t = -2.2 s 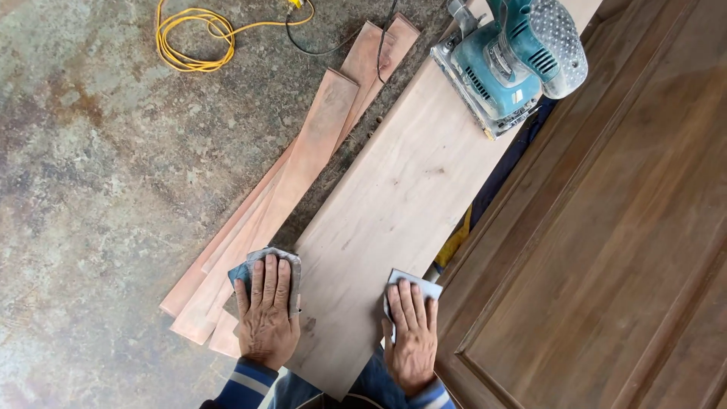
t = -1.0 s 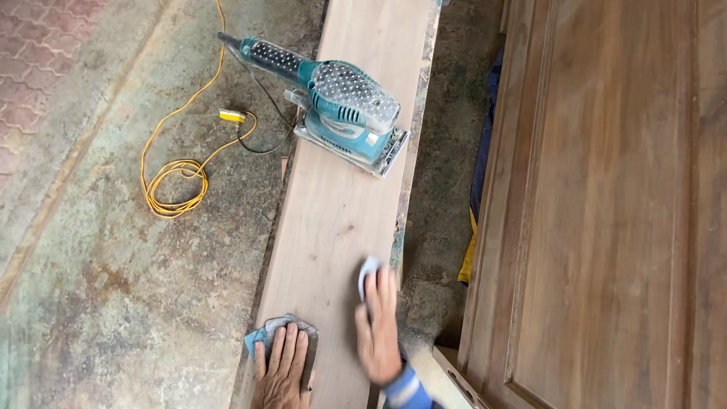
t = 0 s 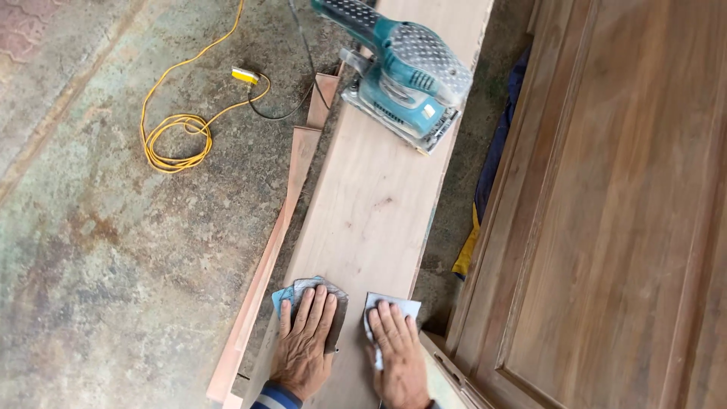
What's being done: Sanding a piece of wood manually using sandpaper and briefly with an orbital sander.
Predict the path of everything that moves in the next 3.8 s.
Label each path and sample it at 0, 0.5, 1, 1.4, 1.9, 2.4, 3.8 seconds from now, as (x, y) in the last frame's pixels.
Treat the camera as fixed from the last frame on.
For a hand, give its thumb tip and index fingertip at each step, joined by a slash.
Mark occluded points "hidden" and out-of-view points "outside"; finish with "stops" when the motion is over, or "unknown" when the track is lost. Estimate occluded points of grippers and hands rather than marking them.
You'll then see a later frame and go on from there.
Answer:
folded blue and grey worn sandpaper: (311, 309) (306, 310) (303, 315) (282, 312) (246, 360) (246, 359) outside
folded pale grey sandpaper square: (391, 319) (407, 306) (390, 326) (370, 282) (388, 272) (376, 254) outside
left hand: (332, 339)/(328, 295) (327, 343)/(323, 299) (326, 347)/(320, 303) (314, 338)/(302, 302) (275, 379)/(252, 344) (274, 379)/(253, 344) outside
right hand: (369, 341)/(377, 306) (390, 314)/(392, 286) (381, 345)/(371, 317) (357, 305)/(350, 275) (368, 285)/(364, 277) (360, 268)/(372, 244) outside

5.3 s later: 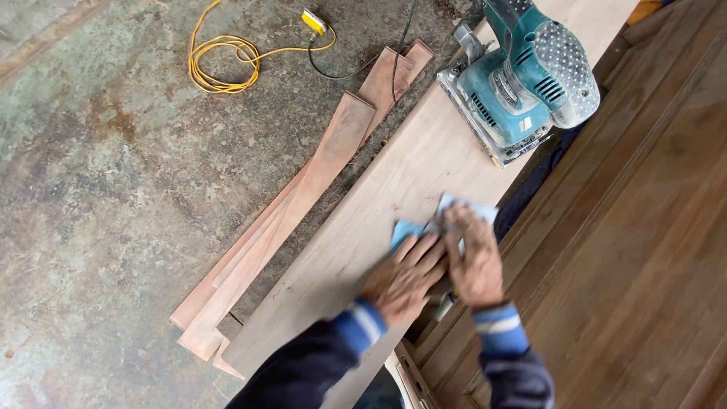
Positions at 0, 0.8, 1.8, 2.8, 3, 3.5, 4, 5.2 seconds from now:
folded blue and grey worn sandpaper: (416, 244) (455, 206) (389, 308) (365, 180) (311, 249) (368, 254) (305, 344) (284, 296)
folded pale grey sandpaper square: (466, 218) (503, 187) (439, 287) (412, 145) (364, 214) (471, 194) (420, 286) (424, 334)
left hand: (433, 296)/(446, 256) (456, 251)/(473, 215) (401, 353)/(407, 321) (381, 217)/(382, 176) (325, 281)/(329, 249) (375, 284)/(387, 248) (316, 391)/(324, 342) (300, 329)/(302, 290)
right hand: (452, 229)/(451, 207) (480, 194)/(485, 175) (418, 309)/(424, 273) (390, 165)/(389, 143) (344, 239)/(344, 208) (450, 205)/(455, 184) (407, 297)/(404, 279) (409, 350)/(410, 320)

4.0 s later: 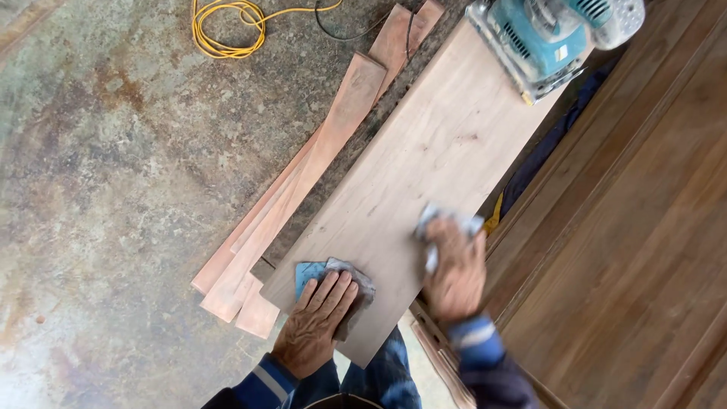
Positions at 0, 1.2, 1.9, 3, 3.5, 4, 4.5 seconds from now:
folded blue and grey worn sandpaper: (335, 289) (313, 242) (313, 241) (305, 256) (309, 247) (382, 251) (391, 239)
folded pale grey sandpaper square: (448, 231) (452, 278) (427, 302) (449, 246) (466, 223) (525, 168) (481, 224)
left hand: (346, 333)/(354, 285) (329, 275)/(330, 236) (329, 271)/(328, 232) (310, 290)/(323, 246) (313, 292)/(330, 240) (386, 293)/(404, 249) (393, 279)/(415, 239)
right hand: (435, 242)/(432, 224) (436, 295)/(438, 264) (400, 328)/(408, 302) (460, 259)/(452, 235) (475, 226)/(470, 204) (519, 187)/(514, 179) (470, 251)/(463, 246)

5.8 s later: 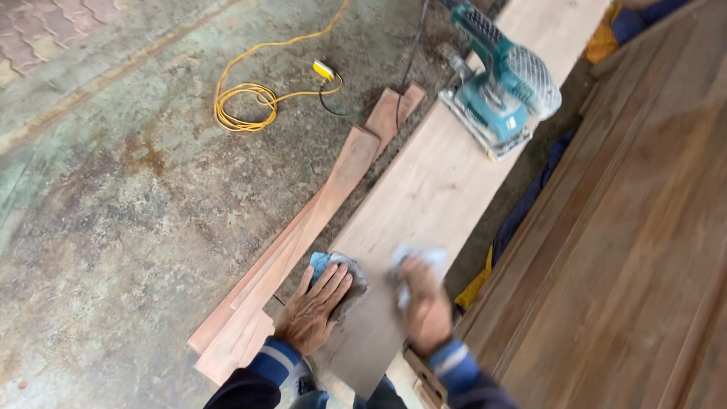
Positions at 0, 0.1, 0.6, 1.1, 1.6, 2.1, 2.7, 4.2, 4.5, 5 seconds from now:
folded blue and grey worn sandpaper: (338, 279) (334, 278) (356, 336) (393, 204) (359, 268) (332, 243) (373, 223) (304, 351) (305, 350) (300, 352)
folded pale grey sandpaper square: (418, 269) (385, 306) (358, 277) (450, 217) (422, 228) (448, 204) (442, 217) (341, 250) (319, 274) (313, 288)
left hand: (341, 320)/(349, 277) (339, 311)/(346, 276) (363, 370)/(368, 333) (394, 234)/(387, 203) (336, 275)/(357, 277) (346, 270)/(334, 238) (384, 240)/(383, 210) (320, 378)/(307, 342) (320, 376)/(311, 343) (316, 373)/(311, 343)
right hand: (415, 285)/(410, 266) (390, 316)/(380, 301) (380, 285)/(361, 259) (443, 236)/(441, 219) (420, 241)/(415, 228) (440, 227)/(442, 207) (431, 239)/(431, 219) (349, 267)/(339, 247) (330, 285)/(312, 262) (323, 297)/(310, 278)

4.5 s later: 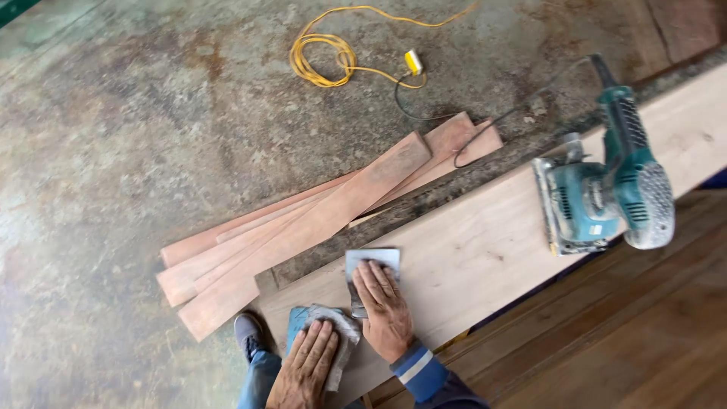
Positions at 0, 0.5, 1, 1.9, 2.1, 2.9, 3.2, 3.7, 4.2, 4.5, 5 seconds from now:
folded blue and grey worn sandpaper: (324, 336) (317, 335) (333, 327) (327, 306) (323, 310) (207, 314) (221, 304) (245, 309) (307, 318) (313, 317) (318, 327)
folded pale grey sandpaper square: (373, 274) (365, 286) (389, 329) (484, 331) (426, 370) (422, 348) (333, 297) (313, 318) (387, 274) (525, 207) (515, 212)
left hand: (326, 369)/(333, 333) (322, 362)/(331, 333) (334, 358)/(344, 325) (329, 333)/(340, 301) (326, 333)/(336, 301) (204, 330)/(222, 330) (210, 327)/(220, 340) (241, 328)/(239, 290) (327, 354)/(327, 313) (329, 352)/(331, 312) (331, 370)/(336, 312)
right hand: (375, 288)/(376, 261) (367, 299)/(368, 276) (390, 344)/(389, 322) (469, 350)/(481, 328) (422, 390)/(429, 362) (406, 360)/(410, 338) (326, 330)/(322, 305) (327, 337)/(316, 307) (392, 289)/(394, 259) (482, 226)/(499, 205) (475, 235)/(484, 211)

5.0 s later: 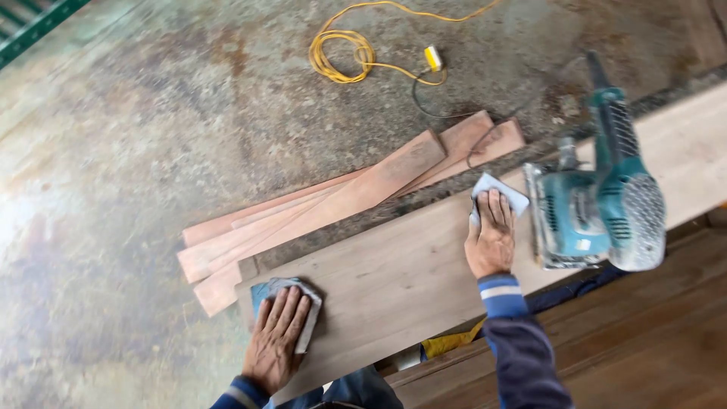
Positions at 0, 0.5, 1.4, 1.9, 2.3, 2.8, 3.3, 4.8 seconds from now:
folded blue and grey worn sandpaper: (286, 307) (293, 345) (282, 276) (285, 272) (285, 272) (288, 272) (277, 278) (240, 385)
folded pale grey sandpaper square: (498, 200) (423, 224) (365, 333) (375, 304) (326, 364) (328, 325) (416, 281) (426, 239)
left hand: (298, 349)/(303, 294) (291, 390)/(311, 347) (293, 312)/(302, 272) (296, 307)/(304, 267) (297, 306)/(303, 267) (299, 304)/(304, 268) (296, 310)/(303, 270) (281, 402)/(251, 362)
right hand: (455, 223)/(465, 199) (396, 248)/(397, 227) (354, 353)/(362, 328) (355, 326)/(375, 301) (348, 358)/(358, 336) (328, 347)/(331, 319) (414, 303)/(419, 275) (417, 271)/(402, 246)

